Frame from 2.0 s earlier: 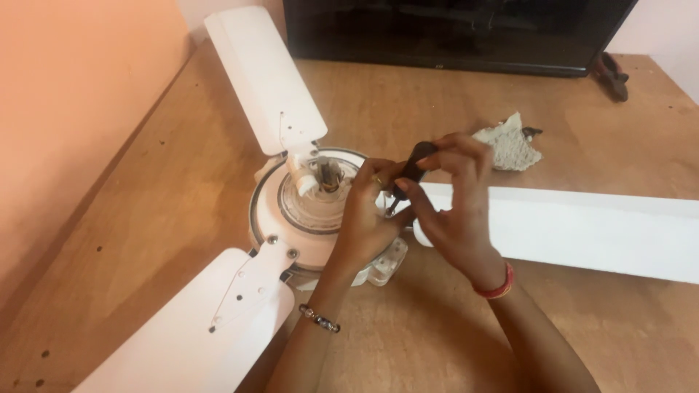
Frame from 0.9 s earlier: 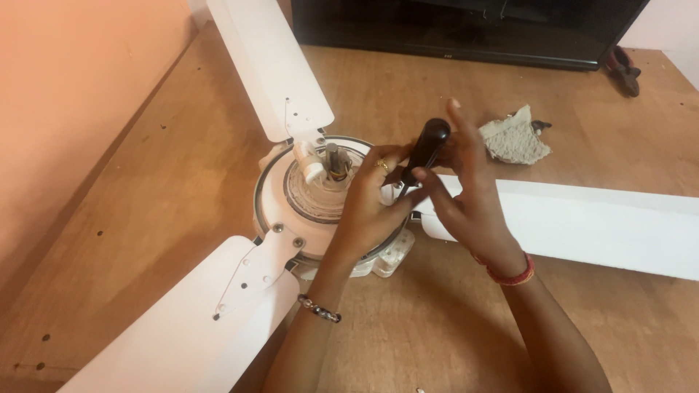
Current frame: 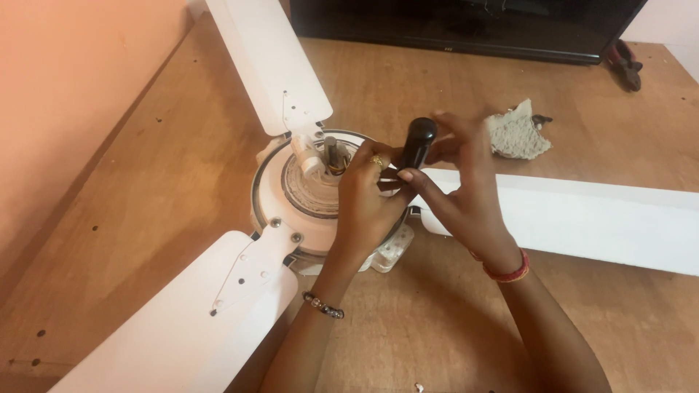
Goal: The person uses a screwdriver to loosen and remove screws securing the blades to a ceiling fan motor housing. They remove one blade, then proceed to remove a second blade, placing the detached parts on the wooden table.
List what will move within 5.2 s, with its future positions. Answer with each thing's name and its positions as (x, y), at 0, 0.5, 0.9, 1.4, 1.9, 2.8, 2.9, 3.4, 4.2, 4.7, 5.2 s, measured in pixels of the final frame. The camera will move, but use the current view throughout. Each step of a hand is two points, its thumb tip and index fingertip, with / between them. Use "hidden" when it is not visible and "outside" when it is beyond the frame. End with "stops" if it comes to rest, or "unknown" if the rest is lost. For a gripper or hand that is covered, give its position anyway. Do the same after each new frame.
black-handled screwdriver: (415, 151) (423, 145) (414, 138) (394, 128) (403, 134) (413, 140) (414, 140) (409, 136) (405, 136) (411, 135) (419, 130)
left hand: (421, 178)/(407, 157) (420, 176)/(418, 136) (412, 165)/(400, 133) (406, 157)/(388, 130) (412, 165)/(399, 136) (421, 169)/(406, 142) (421, 169)/(406, 142) (420, 166)/(406, 141) (404, 164)/(405, 139) (401, 167)/(407, 132) (417, 159)/(414, 128)
right hand: (404, 173)/(436, 112) (419, 163)/(451, 94) (410, 173)/(436, 124) (410, 196)/(397, 187) (436, 263)/(419, 260) (518, 270)/(512, 255) (519, 268)/(512, 254) (546, 252)/(532, 237) (412, 141)/(400, 128) (418, 142)/(403, 130) (427, 133)/(419, 104)

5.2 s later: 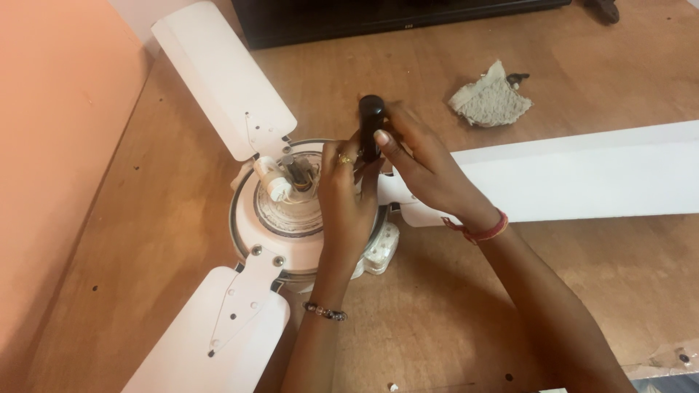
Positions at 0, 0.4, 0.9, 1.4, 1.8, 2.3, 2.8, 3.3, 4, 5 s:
black-handled screwdriver: (371, 130) (381, 120) (365, 115) (359, 113) (345, 117) (359, 120) (371, 113) (370, 124) (360, 124) (376, 128)
left hand: (379, 159)/(367, 128) (384, 149)/(368, 132) (370, 117)/(349, 49) (368, 113)/(349, 76) (371, 109)/(332, 98) (375, 120)/(354, 81) (389, 114)/(361, 84) (396, 122)/(361, 72) (380, 117)/(361, 69) (377, 152)/(347, 72)
right hand: (375, 135)/(364, 103) (358, 132)/(394, 65) (363, 132)/(359, 78) (363, 138)/(354, 73) (355, 141)/(355, 98) (369, 142)/(373, 94) (365, 127)/(381, 78) (364, 137)/(362, 91) (368, 147)/(358, 99) (374, 136)/(356, 93)

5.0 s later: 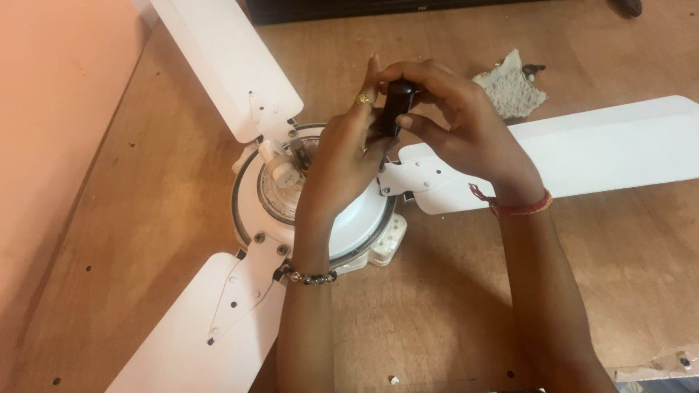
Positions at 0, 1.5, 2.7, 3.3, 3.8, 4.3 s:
black-handled screwdriver: (395, 111) (377, 120) (381, 105) (378, 101) (391, 105) (395, 105)
left hand: (393, 138)/(367, 50) (402, 139)/(396, 129) (403, 128)/(368, 120) (392, 122)/(367, 106) (400, 131)/(386, 91) (412, 136)/(372, 73)
right hand: (394, 120)/(379, 71) (376, 123)/(369, 94) (376, 107)/(380, 74) (364, 120)/(395, 72) (391, 113)/(388, 67) (384, 116)/(392, 63)

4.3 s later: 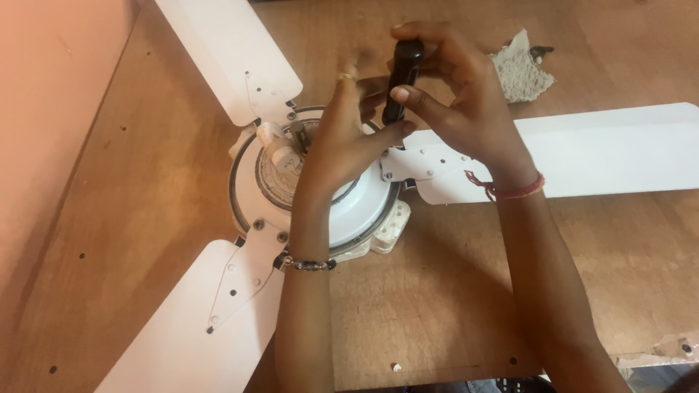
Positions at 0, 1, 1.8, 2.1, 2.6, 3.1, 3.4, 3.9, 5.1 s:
black-handled screwdriver: (402, 84) (396, 85) (383, 80) (396, 76) (405, 78) (405, 79) (401, 82) stops
left hand: (419, 118)/(377, 49) (391, 105)/(320, 4) (402, 117)/(345, 31) (400, 112)/(352, 32) (412, 122)/(366, 43) (422, 125)/(369, 26) (420, 118)/(363, 39) (408, 109)/(372, 35) (412, 100)/(394, 70)
right hand: (390, 96)/(399, 37) (360, 104)/(383, 46) (371, 91)/(396, 32) (396, 80)/(397, 28) (398, 84)/(425, 18) (399, 92)/(415, 16) (395, 105)/(402, 37) (402, 83)/(404, 22) (479, 115)/(477, 114)

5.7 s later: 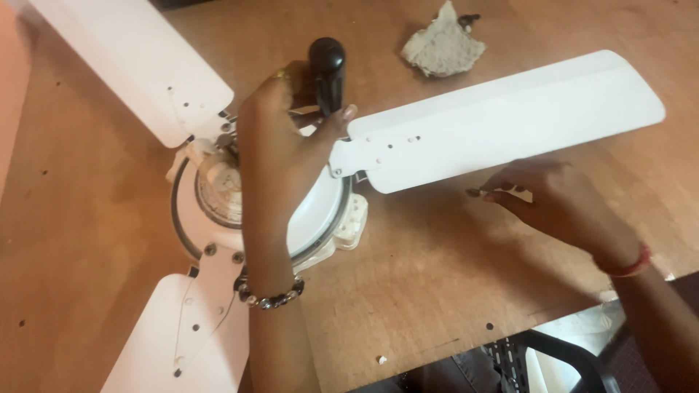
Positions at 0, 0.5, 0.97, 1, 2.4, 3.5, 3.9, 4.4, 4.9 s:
black-handled screwdriver: (329, 83) (328, 86) (316, 86) (315, 86) (14, 152) (297, 204) (145, 263) (138, 237) (143, 242)
white fan blade: (502, 123) (502, 123) (502, 123) (502, 123) (529, 123) (444, 190) stops
small metal screw: hidden (498, 190) (493, 191) (493, 191) (477, 212) stops
left hand: (350, 108)/(327, 81) (351, 114)/(325, 85) (343, 114)/(316, 82) (341, 114)/(313, 82) (112, 199)/(65, 170) (322, 241)/(265, 184) (170, 280)/(125, 269) (166, 259)/(125, 237) (175, 256)/(135, 249)
right hand: (483, 197)/(480, 188) (484, 205)/(485, 190) (511, 201)/(497, 178) (513, 203)/(498, 178) (460, 182)/(407, 107) (339, 259)/(302, 167) (157, 298)/(131, 242) (148, 269)/(121, 215) (154, 272)/(111, 212)

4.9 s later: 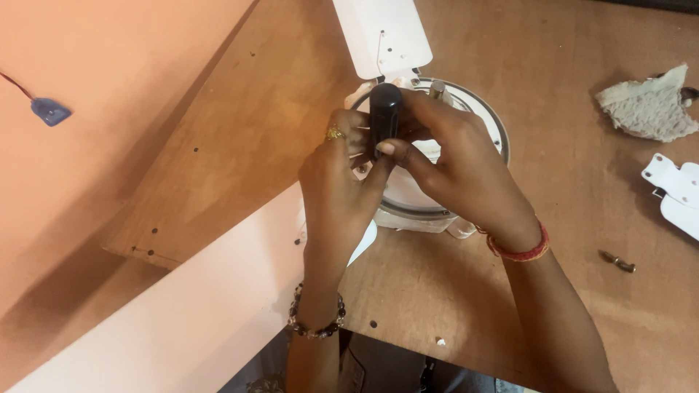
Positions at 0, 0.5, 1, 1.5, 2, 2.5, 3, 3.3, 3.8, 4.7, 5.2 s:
black-handled screwdriver: (383, 120) (392, 125) (390, 121) (374, 121) (381, 124) (387, 132) (371, 117) (364, 132) (370, 125) (381, 124) (381, 124)
left hand: (392, 144)/(371, 123) (410, 139)/(375, 121) (400, 141)/(383, 94) (382, 149)/(370, 124) (387, 152)/(374, 124) (390, 160)/(379, 120) (381, 165)/(380, 146) (380, 150)/(364, 126) (377, 155)/(364, 118) (390, 166)/(390, 131) (391, 164)/(381, 115)
right hand: (379, 146)/(384, 85) (378, 133)/(381, 70) (369, 142)/(385, 92) (365, 149)/(381, 91) (387, 129)/(383, 80) (390, 136)/(377, 91) (362, 141)/(391, 119) (357, 155)/(362, 91) (374, 151)/(368, 88) (370, 144)/(390, 70) (371, 143)/(388, 68)

